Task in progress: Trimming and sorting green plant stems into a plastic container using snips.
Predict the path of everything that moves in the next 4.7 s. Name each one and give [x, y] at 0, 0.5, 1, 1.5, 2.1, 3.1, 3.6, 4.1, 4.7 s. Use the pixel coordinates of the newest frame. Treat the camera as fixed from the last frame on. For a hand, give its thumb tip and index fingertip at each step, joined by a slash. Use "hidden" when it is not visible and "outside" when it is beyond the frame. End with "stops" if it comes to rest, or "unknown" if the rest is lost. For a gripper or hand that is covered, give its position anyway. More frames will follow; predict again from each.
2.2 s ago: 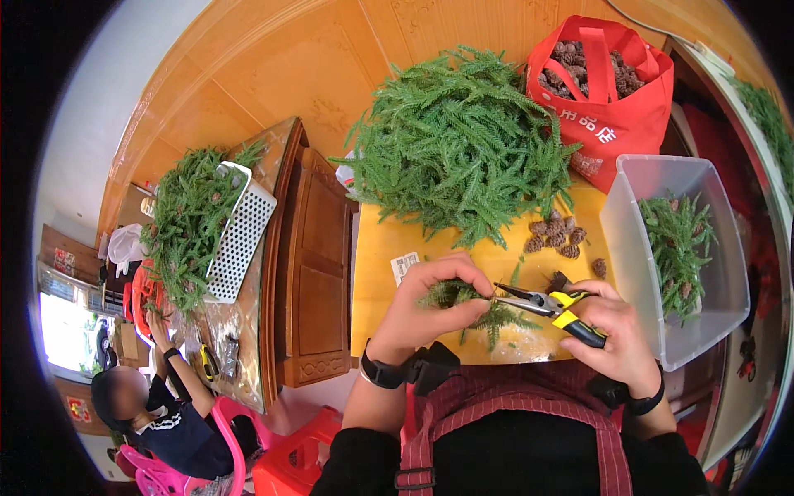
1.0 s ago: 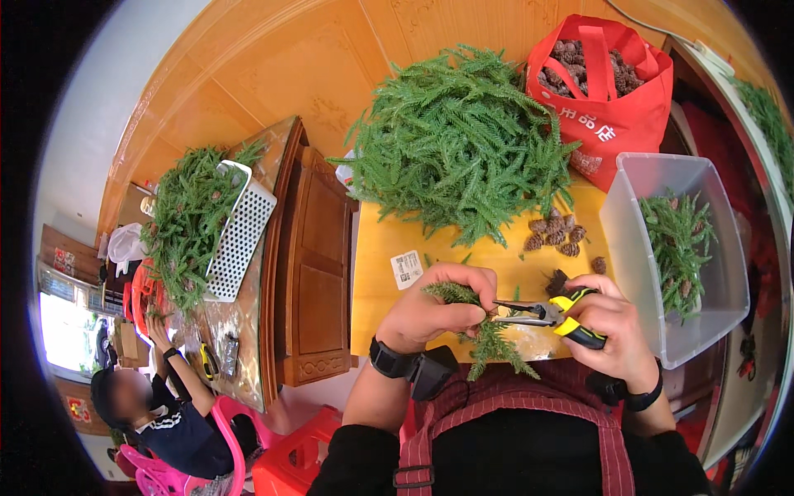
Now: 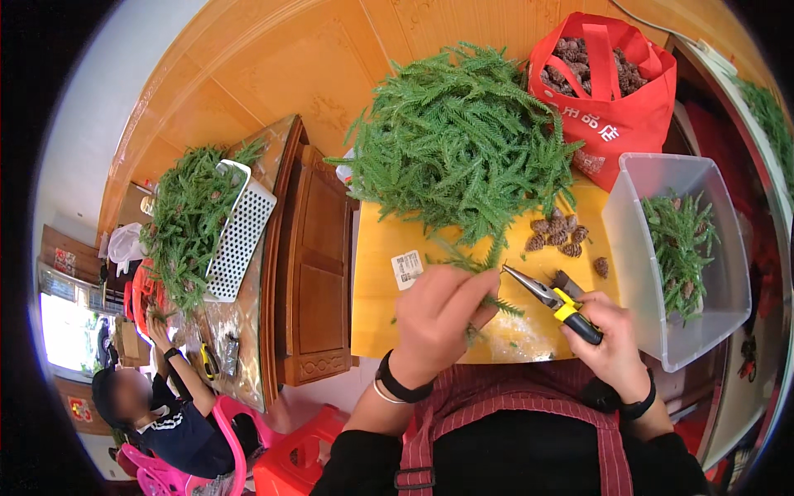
green artificial pine sprig: [478, 283] [479, 304] [479, 320] [479, 291] [485, 313] [494, 285] [492, 307] [493, 284] [492, 275]
left hand: [482, 298]/[491, 276] [483, 305]/[488, 294] [484, 320]/[487, 310] [482, 296]/[491, 270] [489, 305]/[496, 297] [501, 289]/[507, 269] [499, 301]/[507, 291] [501, 286]/[508, 270] [493, 284]/[507, 268]

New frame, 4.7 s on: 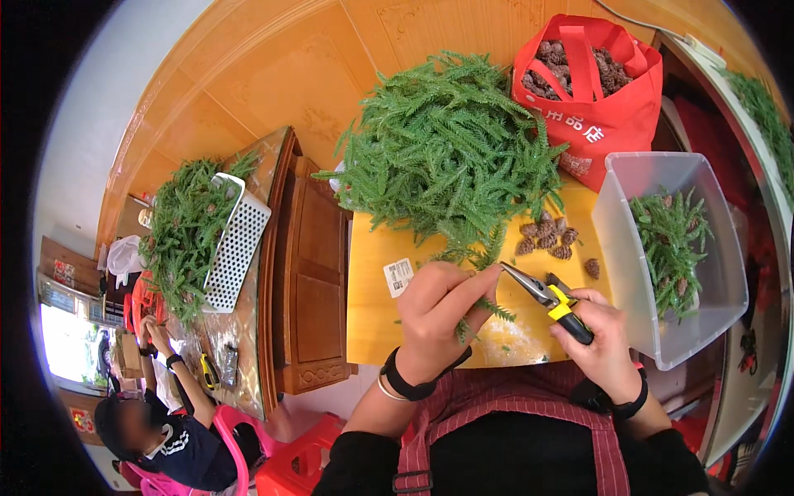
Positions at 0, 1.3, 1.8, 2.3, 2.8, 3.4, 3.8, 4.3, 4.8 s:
yellow and black needle-nose pliers: [555, 303] [553, 308] [560, 304] [559, 296] [535, 251] [532, 255] [528, 251] [536, 247] [548, 243]
green artificial pine sprig: [478, 279] [486, 287] [486, 293] [484, 291] [501, 295] [503, 294] [504, 296] [503, 292] [508, 299]
left hand: [480, 289]/[492, 272] [499, 298]/[491, 270] [493, 315]/[487, 269] [484, 302]/[474, 282] [510, 318]/[510, 275] [509, 318]/[508, 279] [509, 317]/[504, 286] [512, 309]/[503, 284] [508, 306]/[504, 292]
right hand: [555, 332]/[560, 321] [556, 341]/[565, 333] [559, 338]/[584, 332] [560, 333]/[565, 326] [518, 312]/[537, 291] [530, 303]/[555, 301] [528, 305]/[544, 294] [534, 295]/[555, 297] [541, 293]/[554, 287]

